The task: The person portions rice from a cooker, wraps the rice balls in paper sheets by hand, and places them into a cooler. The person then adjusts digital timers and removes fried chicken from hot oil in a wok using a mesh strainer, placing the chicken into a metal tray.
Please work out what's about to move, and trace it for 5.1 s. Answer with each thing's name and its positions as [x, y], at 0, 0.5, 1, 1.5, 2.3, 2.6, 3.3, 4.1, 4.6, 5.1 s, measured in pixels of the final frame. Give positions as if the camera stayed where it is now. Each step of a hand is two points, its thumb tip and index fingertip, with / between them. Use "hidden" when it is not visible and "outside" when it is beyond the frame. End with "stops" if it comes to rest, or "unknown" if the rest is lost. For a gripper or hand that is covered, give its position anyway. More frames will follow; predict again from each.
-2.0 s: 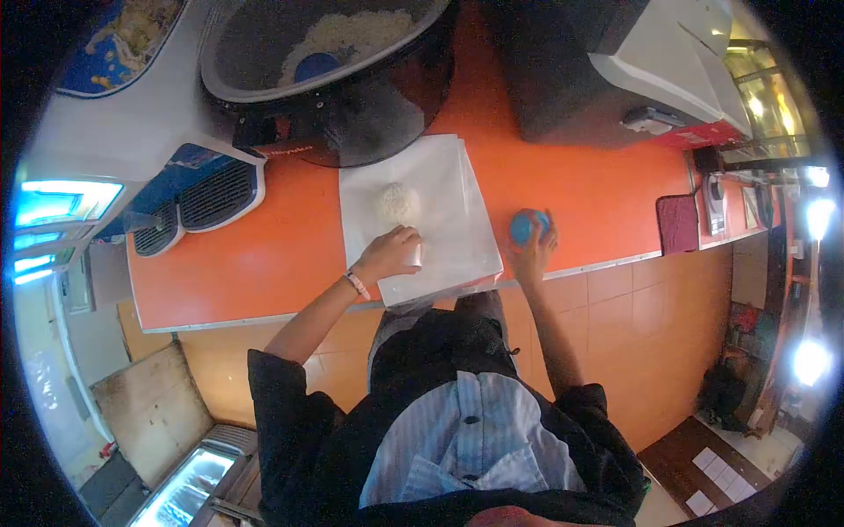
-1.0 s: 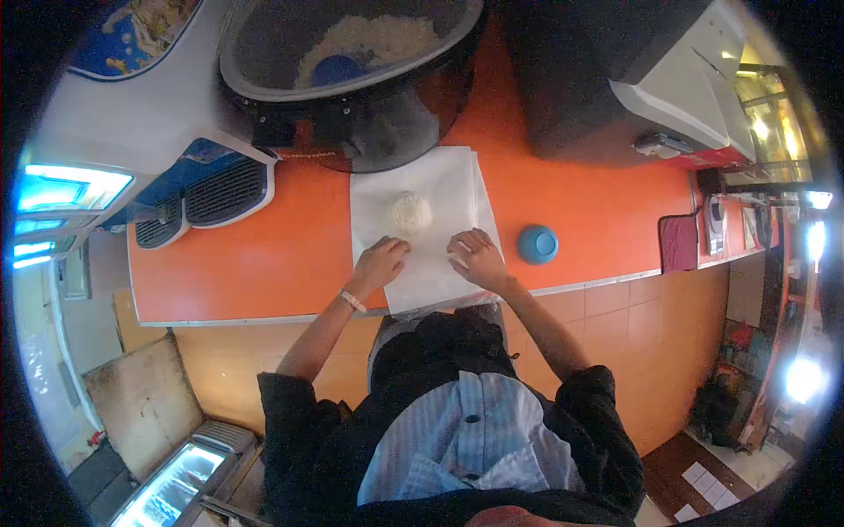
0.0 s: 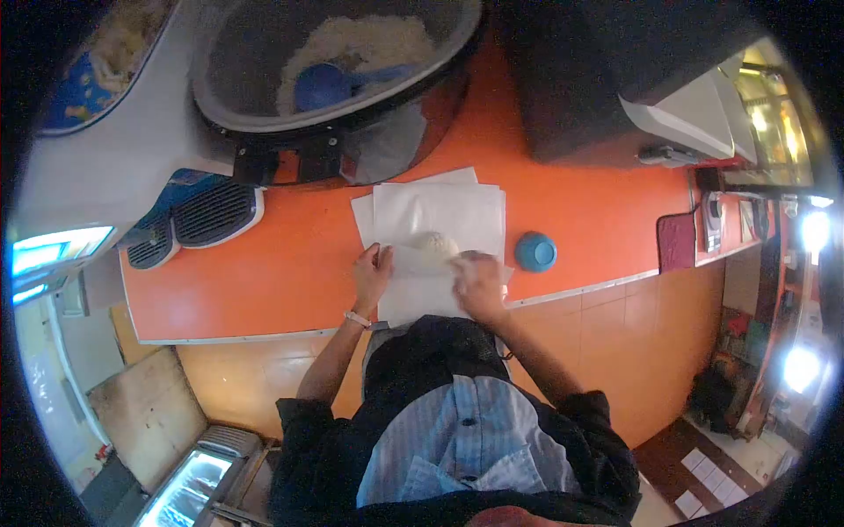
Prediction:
white wrapping paper sheet: [438, 237] [435, 234] [437, 233] [439, 256] [443, 265] [433, 260] stops
white rice ball: [437, 248] [435, 246] [437, 244] [440, 257] [443, 267] [432, 263] stops
left hand: [390, 251]/[385, 262] [383, 276]/[384, 276] [411, 198]/[414, 185] [414, 275]/[419, 267] [415, 278]/[420, 270] [416, 262]/[417, 256] [417, 261]/[424, 252] [421, 285]/[422, 277] [397, 288]/[408, 279] [406, 280]/[407, 270]
right hand: [461, 279]/[455, 261] [445, 291]/[431, 265] [439, 288]/[423, 260] [456, 284]/[448, 264] [458, 290]/[451, 274] [440, 290]/[438, 269] [447, 259]/[461, 247] [447, 295]/[440, 279] [473, 280]/[464, 269] [468, 279]/[467, 267]

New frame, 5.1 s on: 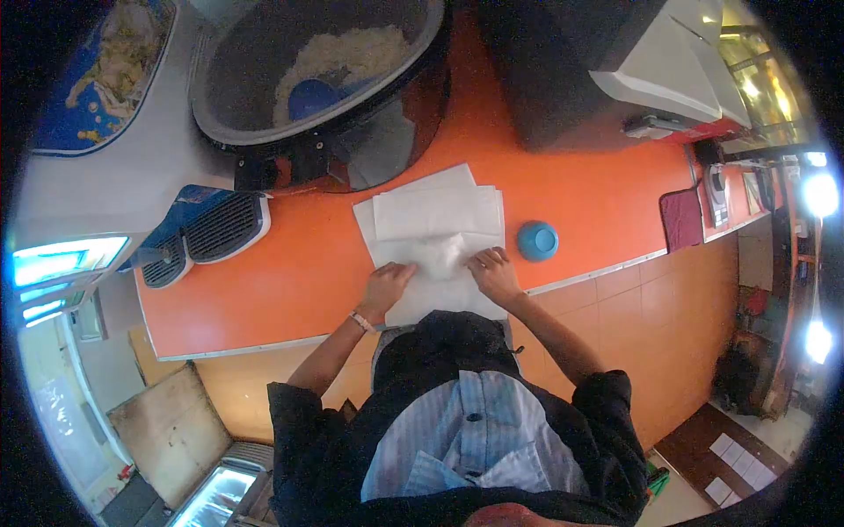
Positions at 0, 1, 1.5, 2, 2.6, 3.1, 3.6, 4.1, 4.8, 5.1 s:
small teal bowl: [537, 241] [537, 241] [537, 241] [537, 241] [537, 241] [539, 228] [541, 212] [321, 241] [229, 229] [245, 229]
blue rice scoop: [313, 100] [313, 100] [313, 100] [313, 100] [313, 100] [313, 100] [313, 100] [317, 104] [355, 62] [340, 108]
white wrapping paper sheet: [438, 256] [435, 243] [468, 241] [712, 127] [570, 54] [569, 26] hidden hidden hidden hidden
white rice ball: [438, 257] [435, 245] [468, 241] [712, 127] [570, 54] [569, 26] hidden hidden hidden hidden
left hand: [411, 277]/[411, 268] [414, 248]/[418, 233] [476, 237]/[467, 230] [725, 140]/[680, 85] [624, 145]/[575, 115] [581, 232]/[573, 199] [556, 235]/[543, 193] [331, 268]/[282, 227] [205, 268]/[196, 232] [219, 281]/[222, 237]
right hand: [471, 272]/[470, 261] [453, 253]/[457, 241] [476, 259]/[479, 223] [701, 151]/[705, 103] [566, 55]/[544, 41] [569, 20]/[556, 8] [651, 132]/[615, 121] [343, 80]/[335, 72] [369, 48]/[351, 40] [360, 102]/[350, 103]

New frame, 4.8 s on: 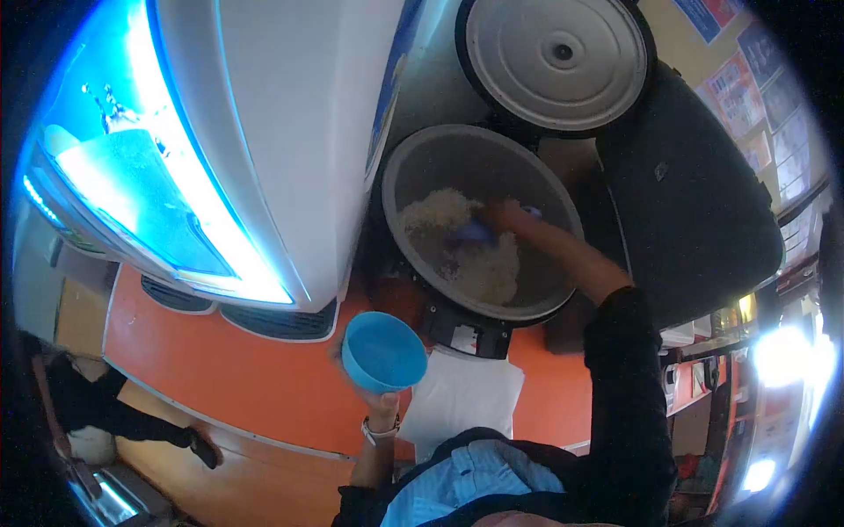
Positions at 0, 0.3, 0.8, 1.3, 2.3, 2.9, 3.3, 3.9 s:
small teal bowl: [384, 353] [366, 349] [461, 272] [494, 200] [491, 213] [459, 218] [448, 223] [478, 203]
blue rice scoop: [471, 233] [470, 281] [510, 221] [548, 149] [513, 172] [437, 276] [503, 204] [528, 167]
white rice ball: hidden hidden hidden [487, 182] [476, 203] [448, 214] [437, 213] [453, 185]
left hand: [391, 395]/[338, 333] [346, 394]/[337, 343] [486, 314]/[430, 228] [513, 236]/[460, 165] [508, 247]/[483, 173] [470, 251]/[440, 175] [463, 251]/[426, 183] [508, 235]/[459, 164]
right hand: [487, 229]/[473, 209] [492, 288]/[472, 278] [544, 244]/[519, 225] [581, 168]/[585, 116] [528, 216]/[515, 179] [459, 271]/[445, 255] [536, 217]/[507, 182] [533, 202]/[544, 149]

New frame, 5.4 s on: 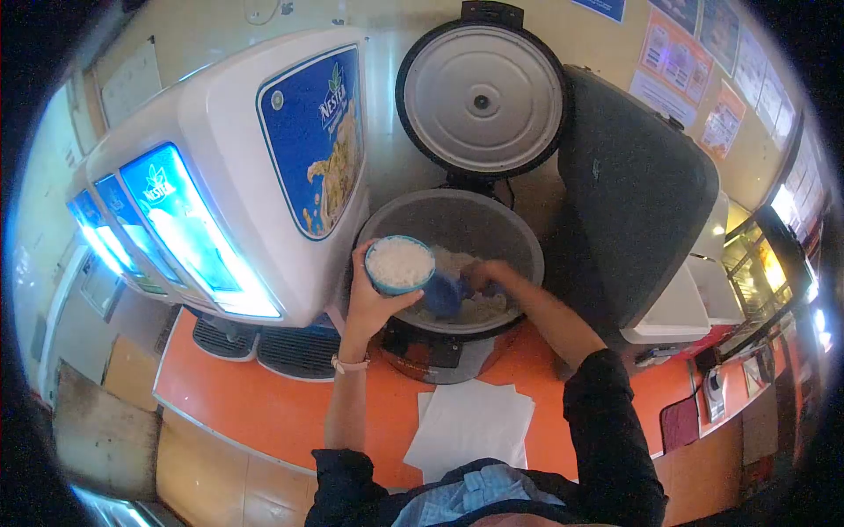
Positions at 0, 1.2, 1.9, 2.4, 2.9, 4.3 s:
small teal bowl: [398, 266] [475, 421] [554, 443] stops
white rice ball: [398, 262] hidden [470, 424] [470, 424] [477, 441] [475, 442]
left hand: [420, 293]/[378, 243] [439, 474]/[441, 452] [471, 472]/[477, 459] [456, 467]/[465, 458] [445, 446]/[442, 447] [434, 445]/[428, 454]
right hand: [473, 294]/[465, 277] [472, 437]/[487, 406] [518, 466]/[532, 446] [505, 466]/[504, 459] [524, 447]/[524, 443] [479, 473]/[470, 462]

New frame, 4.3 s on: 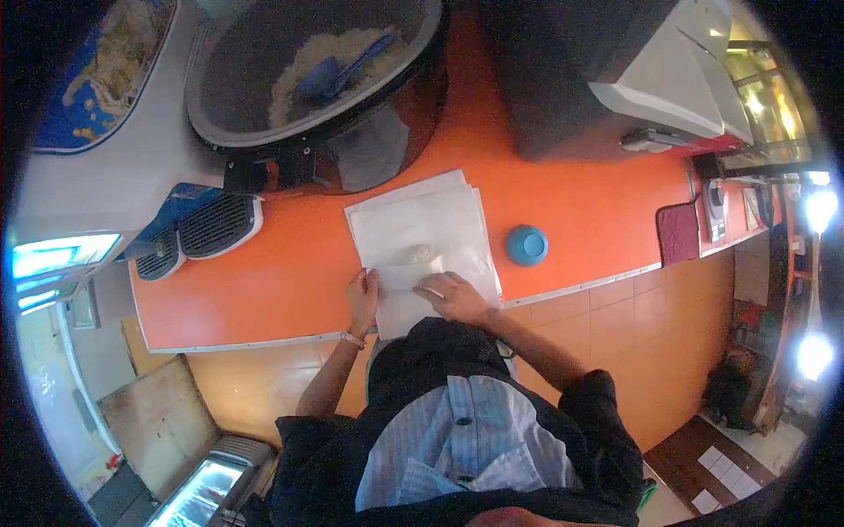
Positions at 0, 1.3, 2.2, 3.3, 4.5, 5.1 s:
white wrapping paper sheet: [422, 250] [420, 258] [416, 269] [414, 260] [427, 252] [690, 97]
white rice ball: [422, 257] [419, 261] [416, 271] [415, 260] [423, 252] [686, 98]
left hand: [377, 271]/[374, 283] [401, 282]/[403, 277] [389, 295]/[396, 287] [390, 275]/[387, 269] [434, 250]/[416, 242] [710, 140]/[664, 83]
right hand: [434, 299]/[419, 288] [436, 297]/[420, 276] [449, 285]/[445, 277] [441, 257]/[443, 250] [436, 272]/[435, 234] [700, 91]/[678, 65]

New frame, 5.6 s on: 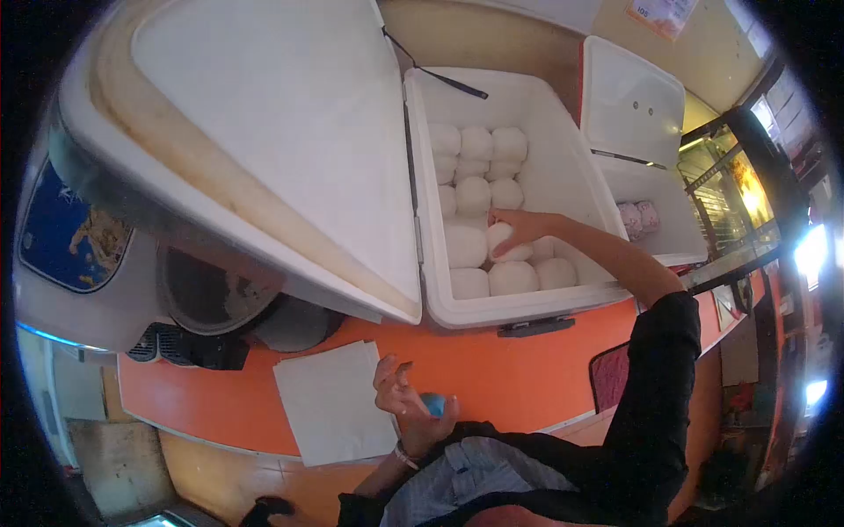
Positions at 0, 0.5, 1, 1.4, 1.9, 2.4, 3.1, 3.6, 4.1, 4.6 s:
small teal bowl: [433, 406] [439, 415] [317, 422] [175, 412] [151, 363] [144, 362] [138, 286] [151, 271] [149, 273] [140, 261]
blue rice scoop: [256, 258] [256, 258] [256, 258] [260, 259] [241, 227] [266, 288] [151, 232] [151, 239] [151, 228] [152, 211]
white wrapping paper sheet: [508, 241] [493, 211] hidden hidden hidden hidden hidden hidden hidden hidden
white rice ball: [508, 241] [493, 211] hidden hidden hidden hidden hidden hidden hidden hidden
left hand: [457, 395]/[393, 376] [438, 425]/[441, 398] [337, 443]/[334, 396] [174, 425]/[182, 389] [160, 392]/[160, 361] [150, 377]/[151, 345] [119, 291]/[138, 261] [124, 269]/[155, 244] [120, 261]/[150, 240] [116, 266]/[136, 244]
right hand: [494, 256]/[491, 226] [502, 242]/[501, 213] [220, 268]/[230, 256] [283, 256]/[282, 240] [250, 240]/[262, 231] [274, 289]/[266, 278] [169, 238]/[172, 199] [170, 281]/[178, 241] [173, 245]/[158, 214] [167, 258]/[184, 228]

